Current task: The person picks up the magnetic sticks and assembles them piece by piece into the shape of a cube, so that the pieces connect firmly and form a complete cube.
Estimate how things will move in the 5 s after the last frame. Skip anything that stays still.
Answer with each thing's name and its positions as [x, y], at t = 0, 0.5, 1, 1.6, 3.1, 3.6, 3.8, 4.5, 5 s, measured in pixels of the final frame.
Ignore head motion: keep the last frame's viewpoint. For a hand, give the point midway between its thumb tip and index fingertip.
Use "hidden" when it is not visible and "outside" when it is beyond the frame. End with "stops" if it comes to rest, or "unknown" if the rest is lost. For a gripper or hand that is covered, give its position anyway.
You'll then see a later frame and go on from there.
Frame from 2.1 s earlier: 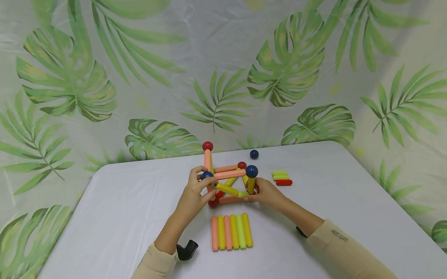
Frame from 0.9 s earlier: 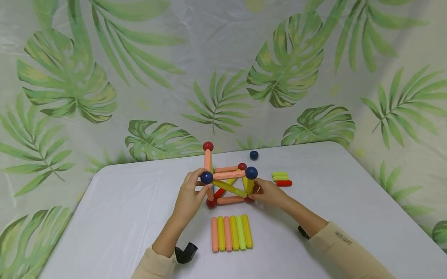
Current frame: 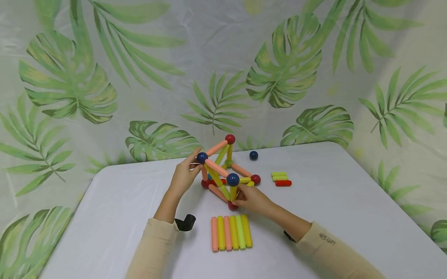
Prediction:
long yellow magnetic stick: [247, 231] [247, 231] [247, 231] [247, 231] [229, 173] [226, 173] stops
left hand: [205, 157] [236, 179] [228, 179] [209, 174] [209, 174] [216, 173] stops
right hand: [235, 198] [254, 180] [254, 185] [249, 193] [234, 173] [233, 172] [235, 170] [258, 153] [255, 159]

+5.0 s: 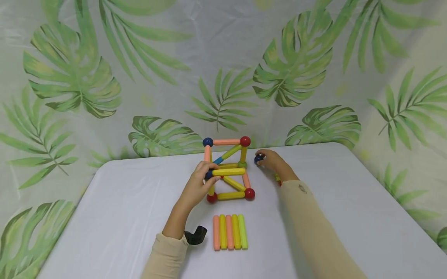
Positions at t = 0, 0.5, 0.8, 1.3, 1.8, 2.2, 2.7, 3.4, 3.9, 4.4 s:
dark blue magnetic ball: [259, 160] [260, 159] [253, 167] [251, 170] stops
long light green magnetic stick: [243, 231] [243, 231] [243, 231] [243, 231] [243, 231] [250, 233] [254, 203] [251, 184] stops
left hand: [222, 173] [222, 173] [222, 173] [223, 172] [224, 172] [223, 172] [223, 172] [223, 173] [223, 172] [201, 176]
right hand: [259, 159] [262, 158] [257, 166] [259, 170] [247, 222] [247, 235] [254, 202] [252, 183] [268, 177] [287, 181]

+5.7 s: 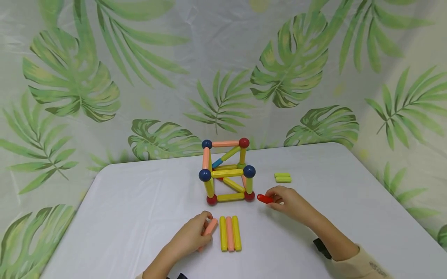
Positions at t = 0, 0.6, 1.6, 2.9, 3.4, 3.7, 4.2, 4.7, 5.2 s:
short red magnetic stick: [265, 199] [238, 197] [241, 193] stops
long pink magnetic stick: [209, 232] [208, 231] [211, 215] [224, 191] [224, 189] [224, 186] stops
left hand: [215, 226] [215, 226] [220, 207] [223, 190] [219, 188] [219, 186] [218, 177] [217, 175] [212, 172]
right hand: [269, 201] [243, 199] [244, 193] [246, 196] [246, 195] [243, 193] [242, 191] [249, 190] [251, 173]

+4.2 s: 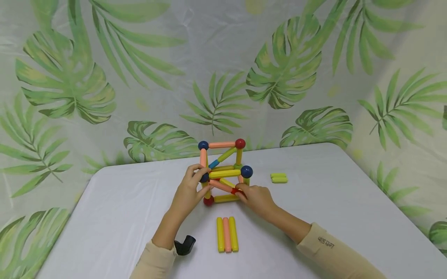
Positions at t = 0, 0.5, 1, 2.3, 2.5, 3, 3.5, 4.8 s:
long yellow magnetic stick: [225, 174] [225, 174] [225, 174] [214, 167] [214, 168] [209, 166] [206, 158] [210, 157]
dark blue magnetic ball: [247, 172] [247, 172] [247, 173] [235, 176] [235, 176] [226, 177] [209, 174] [208, 173]
long light green magnetic stick: [247, 182] [247, 182] [247, 182] [236, 189] [236, 190] [229, 191] [212, 189] [212, 188]
short red magnetic stick: [237, 191] [237, 191] [237, 192] hidden hidden [219, 186] hidden hidden
long pink magnetic stick: [220, 185] [220, 184] [220, 184] [209, 175] [208, 173] hidden hidden hidden
left hand: [214, 178] [214, 176] [209, 173] [236, 173] [241, 176] [232, 177] [214, 173] [213, 172]
right hand: [239, 191] [245, 190] [247, 174] [245, 165] [251, 146] [249, 150] [254, 165] [234, 235]

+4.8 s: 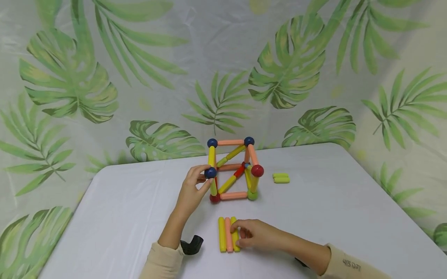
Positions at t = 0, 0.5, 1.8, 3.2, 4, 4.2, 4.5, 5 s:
long yellow magnetic stick: [235, 234] [242, 227] [235, 171] stops
long yellow magnetic stick: [222, 234] [222, 234] [222, 234] [222, 234] [214, 234] [212, 225] [207, 218] [207, 218]
short light green magnetic stick: [281, 181] [281, 181] [281, 181] [280, 180] [281, 177] [280, 181] [263, 194] [243, 194]
left hand: [215, 172] [215, 172] [216, 173] [226, 220] [222, 225] [218, 219] [215, 214] [214, 213]
right hand: [236, 235] [244, 224] [239, 172] [280, 174] [284, 179] [281, 183] [266, 196] [247, 195]

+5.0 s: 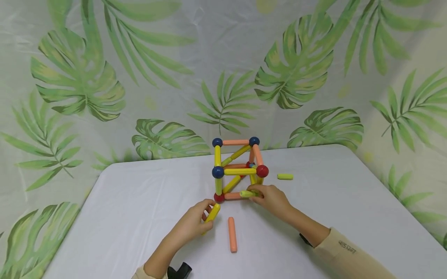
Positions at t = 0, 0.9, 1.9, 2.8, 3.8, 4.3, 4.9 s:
long yellow magnetic stick: [211, 217] [220, 202] [231, 191] [232, 192] [233, 187] [233, 184] [232, 182]
left hand: [218, 212] [229, 199] [235, 189] [233, 190] [228, 184] [229, 177] [227, 174]
right hand: [251, 195] [252, 194] [254, 194] [269, 179] [265, 174] stops

